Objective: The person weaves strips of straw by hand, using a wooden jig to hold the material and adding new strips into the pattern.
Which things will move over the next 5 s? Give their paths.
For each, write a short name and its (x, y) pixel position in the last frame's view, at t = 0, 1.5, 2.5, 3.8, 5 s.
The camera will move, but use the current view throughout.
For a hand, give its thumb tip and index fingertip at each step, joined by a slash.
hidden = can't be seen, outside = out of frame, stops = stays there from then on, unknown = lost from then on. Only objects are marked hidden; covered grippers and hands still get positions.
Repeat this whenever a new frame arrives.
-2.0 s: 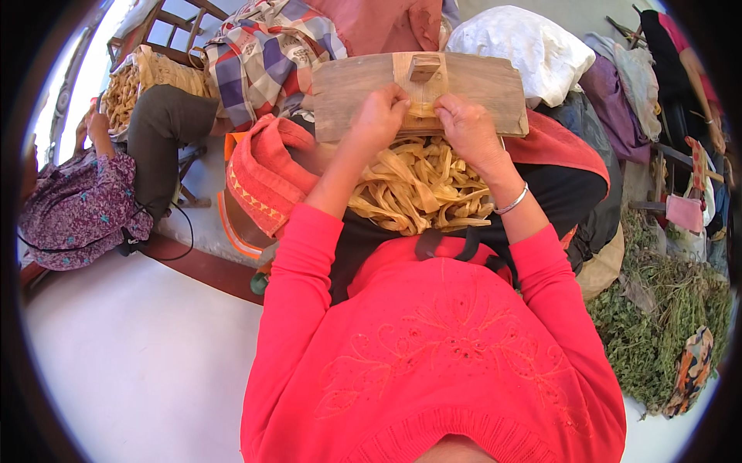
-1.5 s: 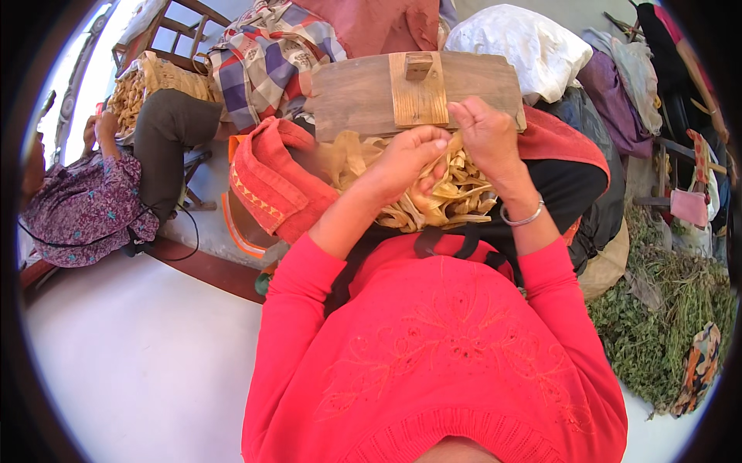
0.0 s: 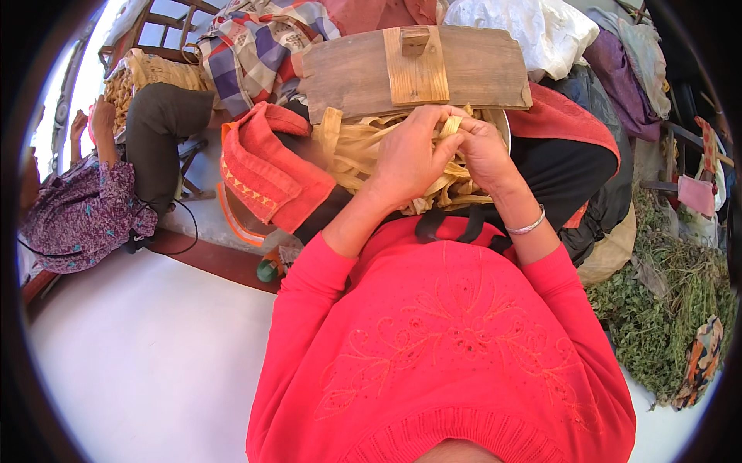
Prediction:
pale yellow straw strip: (450, 126) (409, 89) (458, 92) (438, 107) (422, 79)
left hand: (454, 133)/(444, 117) (385, 83)/(379, 83) (451, 107)/(467, 101) (424, 110)/(430, 116) (401, 76)/(403, 79)
right hand: (446, 127)/(436, 127) (441, 90)/(443, 86) (454, 92)/(440, 73) (448, 103)/(449, 99) (445, 74)/(443, 75)

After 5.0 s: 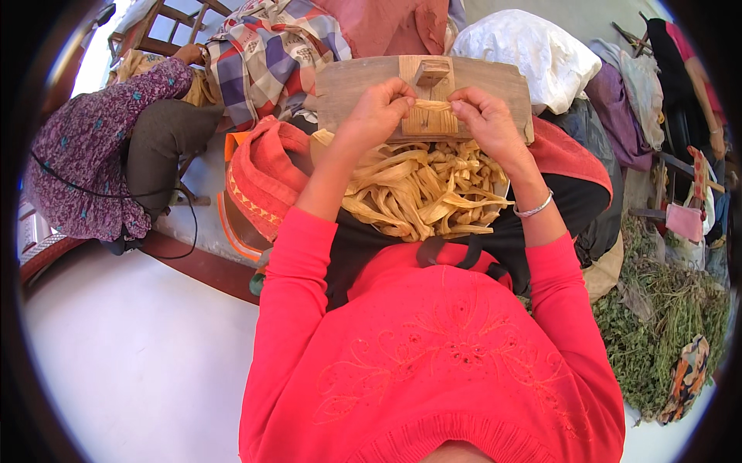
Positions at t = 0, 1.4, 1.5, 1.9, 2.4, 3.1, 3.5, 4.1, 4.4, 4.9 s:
pale yellow straw strip: (431, 105) (453, 209) (453, 209) (458, 240) (463, 127) (453, 159) (437, 182) (470, 153) (429, 204) (469, 181)
left hand: (411, 100)/(412, 103) (453, 226)/(445, 226) (456, 226)/(447, 227) (457, 181)/(450, 183) (468, 149)/(471, 144) (452, 166)/(458, 141) (425, 164)/(432, 165) (468, 153)/(464, 138) (432, 133)/(418, 130) (441, 165)/(432, 162)
right hand: (454, 103)/(452, 103) (472, 209)/(476, 186) (463, 210)/(471, 195) (467, 247)/(461, 250) (465, 127)/(461, 120) (449, 159)/(440, 155) (495, 108)/(494, 107) (470, 151)/(449, 155) (442, 226)/(433, 225) (495, 155)/(451, 151)

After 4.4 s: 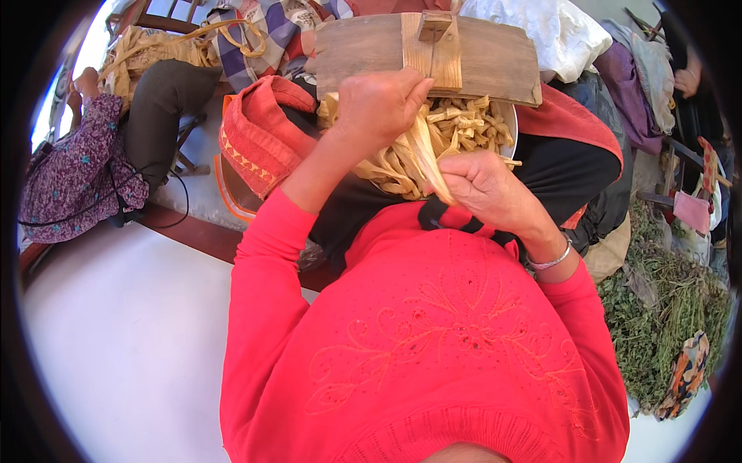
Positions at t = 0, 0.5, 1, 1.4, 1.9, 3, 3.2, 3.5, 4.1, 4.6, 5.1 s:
pale yellow straw strip: (425, 156) (468, 133) (457, 139) (469, 140) (488, 152) (460, 117) (467, 106) (460, 103) (459, 103) (453, 103) (450, 98)
left hand: (429, 84)/(414, 83) (438, 115)/(429, 112) (425, 90)/(408, 89) (461, 144)/(452, 119) (473, 88)/(466, 104) (445, 121)/(464, 99) (467, 114)/(461, 102) (449, 103)/(458, 115) (460, 112)/(458, 100) (422, 108)/(428, 98) (435, 98)/(431, 99)
right hand: (440, 178)/(429, 178) (496, 105)/(450, 103) (507, 126)/(472, 131) (482, 138)/(483, 144) (481, 159)/(461, 157) (457, 117)/(445, 115) (463, 113)/(459, 106) (467, 107)/(462, 102) (470, 101)/(468, 98) (488, 79)/(477, 78) (466, 79)/(458, 83)

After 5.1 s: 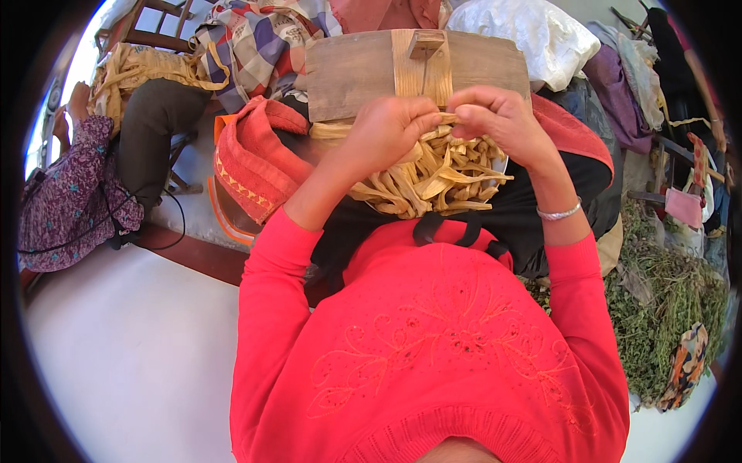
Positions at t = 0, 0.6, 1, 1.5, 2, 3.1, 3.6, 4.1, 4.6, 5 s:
pale yellow straw strip: (448, 118) (399, 78) (450, 126) (472, 114) (457, 127) (434, 130) (442, 105) (398, 80) (479, 158) (553, 178)
left hand: (433, 119)/(429, 119) (392, 74)/(389, 78) (451, 126)/(455, 138) (450, 120)/(466, 126) (441, 136)/(443, 121) (406, 143)/(404, 140) (421, 105)/(420, 101) (388, 79)/(387, 81) (465, 168)/(458, 164) (510, 162)/(517, 156)
right hand: (464, 100)/(456, 103) (453, 86)/(453, 87) (446, 93)/(459, 104) (463, 109)/(448, 96) (453, 127)/(451, 135) (478, 117)/(472, 102) (459, 101)/(452, 98) (452, 89)/(451, 85) (491, 125)/(496, 132) (518, 189)/(495, 165)

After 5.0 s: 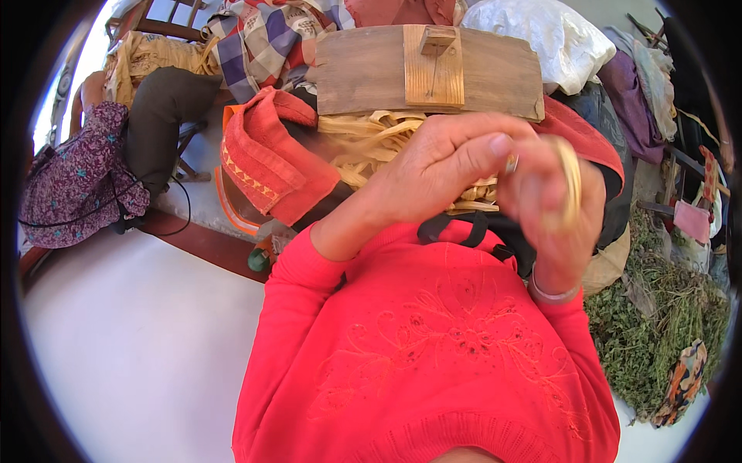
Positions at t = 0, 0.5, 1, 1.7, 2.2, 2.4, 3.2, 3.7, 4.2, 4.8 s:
pale yellow straw strip: (566, 179) (471, 138) (470, 141) (455, 130) (462, 123) (460, 86) (468, 137) (502, 227) (498, 107) (479, 133)
left hand: (523, 160)/(530, 156) (456, 150)/(461, 146) (464, 153)/(473, 128) (438, 142)/(442, 141) (441, 118)/(438, 114) (430, 84)/(434, 85) (456, 123)/(453, 127) (475, 243)/(468, 219) (495, 136)/(503, 119) (462, 139)/(471, 122)
right hand: (530, 188)/(508, 162) (470, 137)/(476, 142) (466, 141)/(453, 138) (510, 99)/(505, 91) (485, 127)/(488, 129) (493, 97)/(496, 101) (478, 132)/(491, 106) (495, 183)/(501, 185) (492, 106)/(482, 87) (474, 128)/(461, 133)

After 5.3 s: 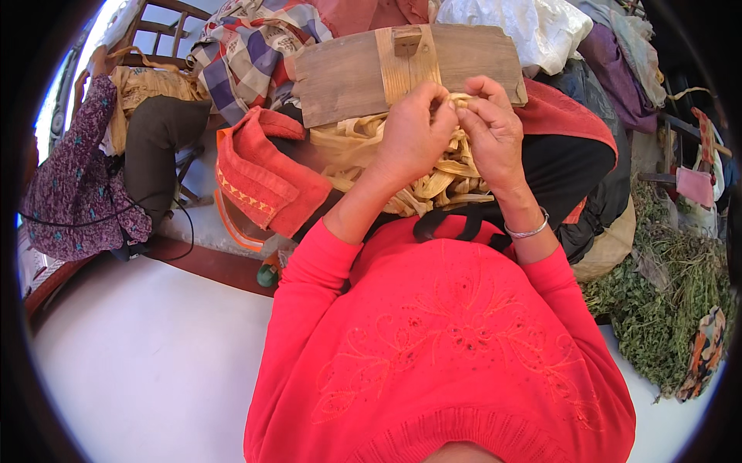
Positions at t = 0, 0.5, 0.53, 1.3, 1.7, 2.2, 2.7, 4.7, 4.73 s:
pale yellow straw strip: (458, 102) (432, 120) (433, 120) (413, 77) (395, 90) (460, 170) (489, 109) (439, 96) (435, 90)
left hand: (451, 106)/(445, 102) (404, 130)/(403, 123) (405, 127)/(406, 120) (390, 74)/(394, 76) (386, 81)/(386, 85) (444, 178)/(425, 180) (457, 122)/(475, 121) (420, 102)/(420, 95) (417, 102)/(416, 95)
right hand: (458, 112)/(456, 105) (478, 95)/(476, 70) (477, 93)/(475, 68) (439, 74)/(434, 72) (442, 87)/(441, 79) (467, 138)/(474, 137) (463, 125)/(440, 100) (471, 100)/(472, 88) (474, 96)/(477, 82)

